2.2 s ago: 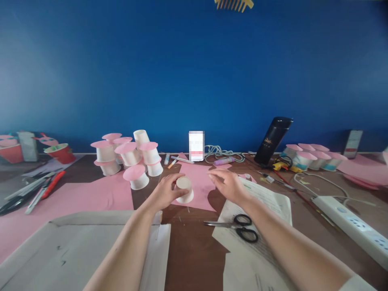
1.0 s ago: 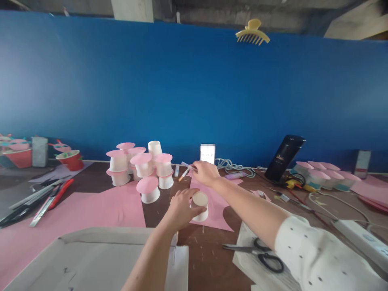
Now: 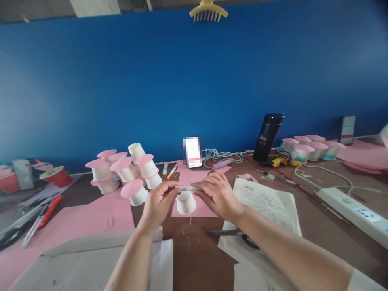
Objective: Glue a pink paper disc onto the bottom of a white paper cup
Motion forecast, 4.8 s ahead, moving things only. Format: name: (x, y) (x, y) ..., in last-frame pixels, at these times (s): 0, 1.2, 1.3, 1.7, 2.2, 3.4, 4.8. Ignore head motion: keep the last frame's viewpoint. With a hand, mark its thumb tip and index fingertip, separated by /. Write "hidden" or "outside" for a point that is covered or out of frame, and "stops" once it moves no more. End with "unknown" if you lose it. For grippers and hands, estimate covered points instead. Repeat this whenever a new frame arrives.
white marker pen: (192, 188) (214, 171) (215, 171) (208, 189) (204, 204) (207, 196) (206, 187)
translucent pen cap: (180, 188) (163, 194) (162, 193) (162, 191) (161, 187) stops
left hand: (180, 188)/(181, 186) (172, 184)/(173, 180) (180, 188)/(180, 180) (188, 194)/(187, 188) stops
right hand: (195, 192)/(190, 186) (211, 174)/(206, 162) (211, 173)/(206, 163) (202, 192)/(202, 198) (197, 207)/(194, 208) (201, 199)/(210, 209) (200, 187)/(202, 193)

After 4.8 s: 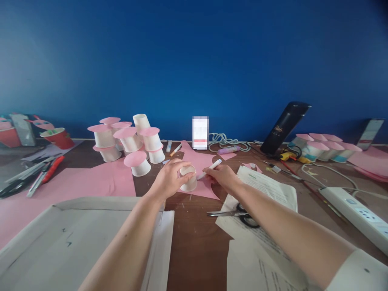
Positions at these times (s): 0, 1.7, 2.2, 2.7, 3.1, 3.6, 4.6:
white marker pen: (210, 169) (185, 156) (179, 156) (191, 149) (202, 143) (200, 202) (197, 202)
right hand: (204, 168)/(205, 174) (183, 166)/(185, 164) (180, 168)/(182, 165) unknown

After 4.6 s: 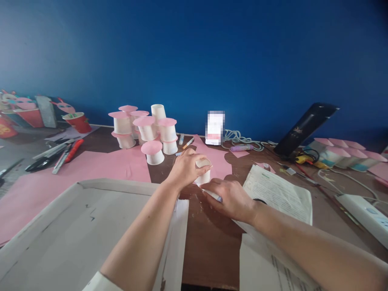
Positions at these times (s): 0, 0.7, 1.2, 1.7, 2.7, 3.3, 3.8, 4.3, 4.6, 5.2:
white paper cup: (202, 171) (202, 170) (202, 171) (202, 171) (203, 171) (185, 151) (184, 149) (183, 151) (181, 152) (177, 153)
white marker pen: (212, 194) (240, 181) (231, 189) (220, 193) (239, 183) (242, 179) (239, 177) (233, 182) (233, 182) (217, 174)
left hand: (209, 166)/(208, 161) (211, 165)/(208, 162) (211, 166)/(208, 158) (211, 166)/(208, 159) (213, 168)/(208, 159) (190, 149)/(185, 138) (191, 151)/(186, 139) (189, 152)/(187, 140) (187, 153)/(183, 144) (184, 175)/(186, 177)
right hand: (205, 193)/(201, 189) (231, 181)/(225, 173) (225, 188)/(218, 182) (215, 192)/(208, 188) (232, 181)/(226, 175) (235, 177)/(229, 170) (233, 177)/(227, 167) (229, 183)/(221, 171) (228, 183)/(221, 171) (213, 175)/(205, 167)

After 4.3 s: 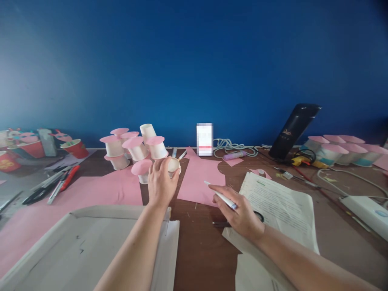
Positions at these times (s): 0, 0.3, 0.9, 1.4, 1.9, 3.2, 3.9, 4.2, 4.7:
white marker pen: (222, 196) (222, 197) (204, 190) (196, 187) (194, 187) (192, 191) (194, 192) (206, 176) (210, 174)
left hand: (177, 168)/(173, 157) (176, 170)/(172, 160) (175, 192)/(178, 194) (178, 194)/(178, 195) (178, 194)/(177, 193) (177, 194)/(177, 194) (176, 194)/(177, 194) (176, 195)/(177, 195) (174, 184)/(175, 189)
right hand: (217, 198)/(209, 185) (217, 198)/(210, 186) (199, 192)/(192, 183) (192, 186)/(188, 183) (190, 187)/(186, 184) (188, 191)/(184, 188) (189, 191)/(185, 187) (201, 176)/(198, 170) (206, 175)/(202, 166)

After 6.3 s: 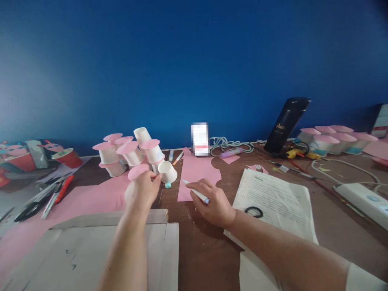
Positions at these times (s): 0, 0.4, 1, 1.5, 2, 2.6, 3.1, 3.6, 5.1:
white paper cup: (167, 171) (167, 171) (167, 171) (167, 171) (167, 171) (167, 171) (167, 171) (167, 171) (193, 173)
white marker pen: (196, 192) (204, 179) (293, 114) (312, 145) (291, 163) (226, 179) (202, 188) (200, 195) (181, 242)
left hand: (161, 176)/(158, 182) (166, 188)/(164, 196) (213, 210)/(210, 216) (202, 184)/(198, 192) (187, 177)/(183, 190) (165, 222)/(163, 227) unknown
right hand: (195, 195)/(186, 186) (202, 180)/(196, 171) (289, 109)/(276, 103) (307, 139)/(303, 133) (284, 162)/(284, 156) (219, 185)/(209, 176) (196, 193)/(190, 188) (197, 207)/(187, 195) (183, 266)/(168, 259)

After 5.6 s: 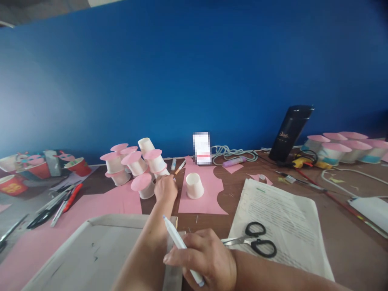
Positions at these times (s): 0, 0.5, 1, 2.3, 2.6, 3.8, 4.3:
white marker pen: (183, 251) (212, 195) (215, 185) (222, 185) (220, 183) hidden hidden
translucent pen cap: hidden (175, 172) (191, 177) (206, 184) (205, 183) hidden hidden
left hand: (173, 181)/(174, 177) (177, 174)/(176, 170) (188, 180)/(192, 172) (201, 187)/(204, 184) (198, 184)/(201, 181) (172, 179)/(168, 180) (179, 177)/(179, 180)
right hand: (187, 267)/(167, 259) (207, 201)/(201, 184) (211, 185)/(206, 181) (211, 181)/(206, 182) (208, 181)/(204, 179) unknown

